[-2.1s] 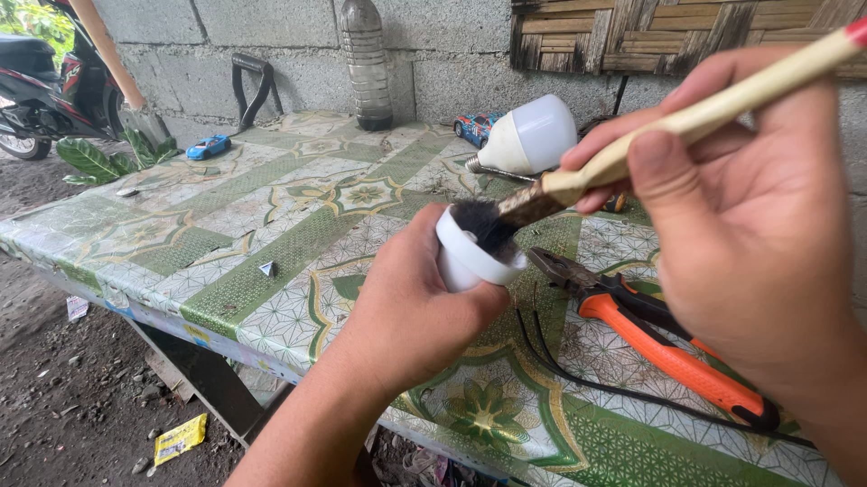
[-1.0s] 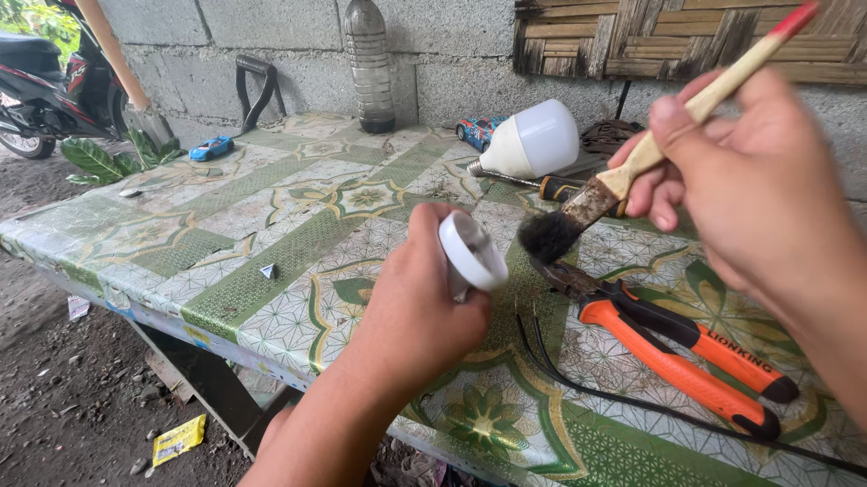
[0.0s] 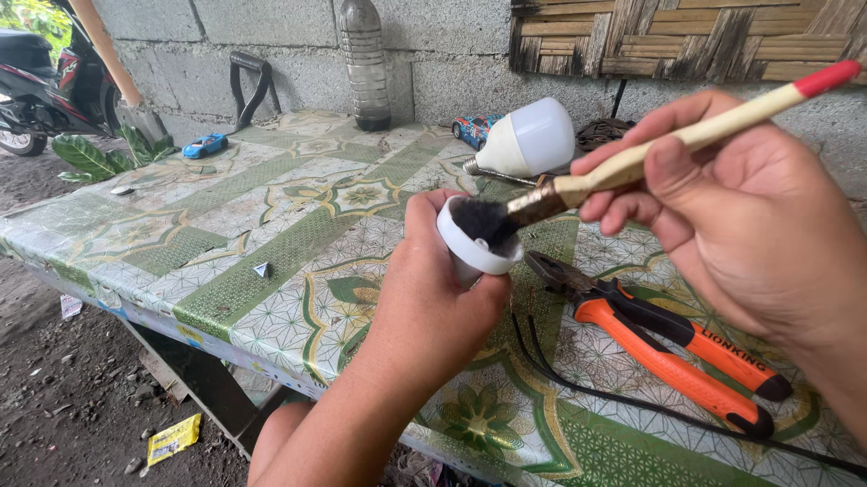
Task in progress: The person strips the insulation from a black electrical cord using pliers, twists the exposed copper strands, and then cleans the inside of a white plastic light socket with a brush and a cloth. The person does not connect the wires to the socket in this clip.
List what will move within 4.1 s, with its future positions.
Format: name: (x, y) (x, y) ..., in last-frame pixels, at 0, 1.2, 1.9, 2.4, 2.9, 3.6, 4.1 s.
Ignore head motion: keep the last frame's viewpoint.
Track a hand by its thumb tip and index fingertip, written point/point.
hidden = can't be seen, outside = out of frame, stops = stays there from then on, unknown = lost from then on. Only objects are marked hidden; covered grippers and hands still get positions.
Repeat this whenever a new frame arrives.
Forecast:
white plastic light socket: (477, 241) (455, 260) (425, 247) (405, 239) (473, 222) (487, 211) (530, 203)
paintbrush with red-tipped wooden handle: (637, 160) (598, 203) (622, 164) (635, 180) (664, 131) (614, 230) (635, 290)
dark blue and brown cloth: (606, 133) (606, 133) (606, 133) (606, 133) (606, 133) (606, 133) (662, 157)
left hand: (494, 265)/(456, 203) (459, 297)/(421, 253) (445, 241)/(405, 196) (397, 245)/(380, 207) (485, 235)/(425, 178) (507, 233)/(458, 175) (544, 227)/(503, 161)
right hand: (662, 142)/(639, 143) (646, 191)/(617, 207) (629, 162)/(613, 160) (662, 142)/(643, 162) (717, 95)/(695, 118) (623, 194)/(617, 222) (677, 180)/(680, 167)

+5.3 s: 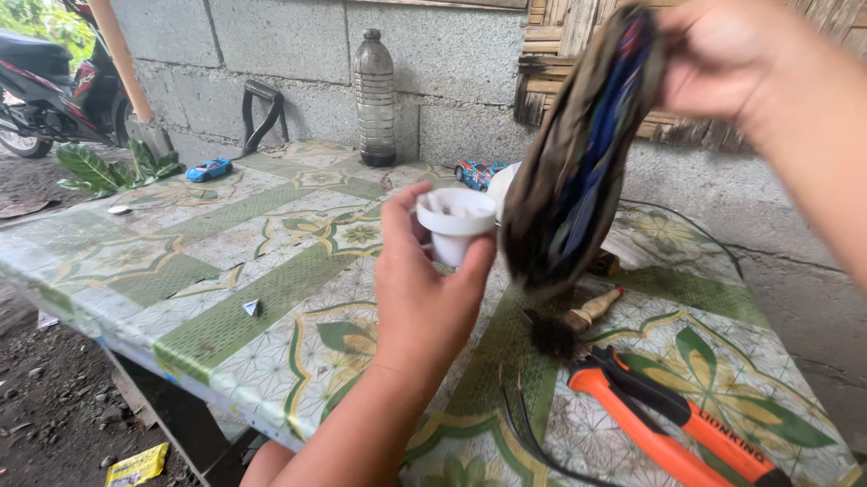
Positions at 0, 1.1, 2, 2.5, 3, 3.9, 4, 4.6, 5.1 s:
white plastic light socket: (455, 223) (455, 256) (458, 254) (488, 269) (493, 274) (490, 281) (486, 281) (484, 266) (482, 261)
dark blue and brown cloth: hidden (531, 232) (455, 279) (482, 269) hidden hidden (495, 286) hidden hidden
left hand: (487, 235)/(430, 187) (479, 277)/(428, 210) (476, 276)/(440, 213) (508, 290)/(466, 229) (521, 312)/(490, 235) (517, 316)/(491, 247) (511, 322)/(498, 249) (501, 310)/(488, 229) (497, 297)/(466, 233)

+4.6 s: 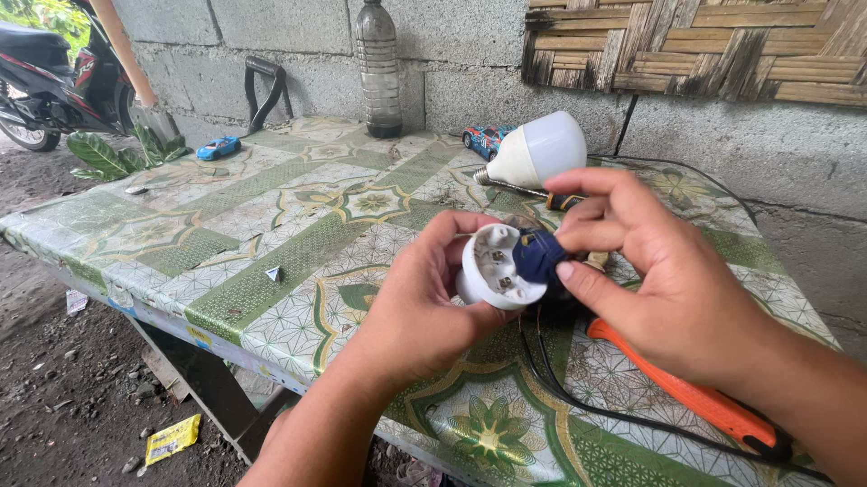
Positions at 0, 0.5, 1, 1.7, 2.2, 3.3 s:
white plastic light socket: (500, 268) (499, 263) (492, 256) (492, 257) (478, 243) (483, 268)
dark blue and brown cloth: (546, 265) (551, 274) (547, 270) (543, 265) (516, 266) (501, 296)
left hand: (517, 311)/(505, 232) (513, 299)/(482, 235) (513, 290)/(489, 225) (517, 279)/(465, 225) (500, 268)/(454, 217) (509, 291)/(461, 250)
right hand: (560, 276)/(552, 191) (555, 279)/(537, 216) (540, 306)/(537, 207) (554, 273)/(553, 202) (532, 297)/(537, 202) (526, 321)/(534, 198)

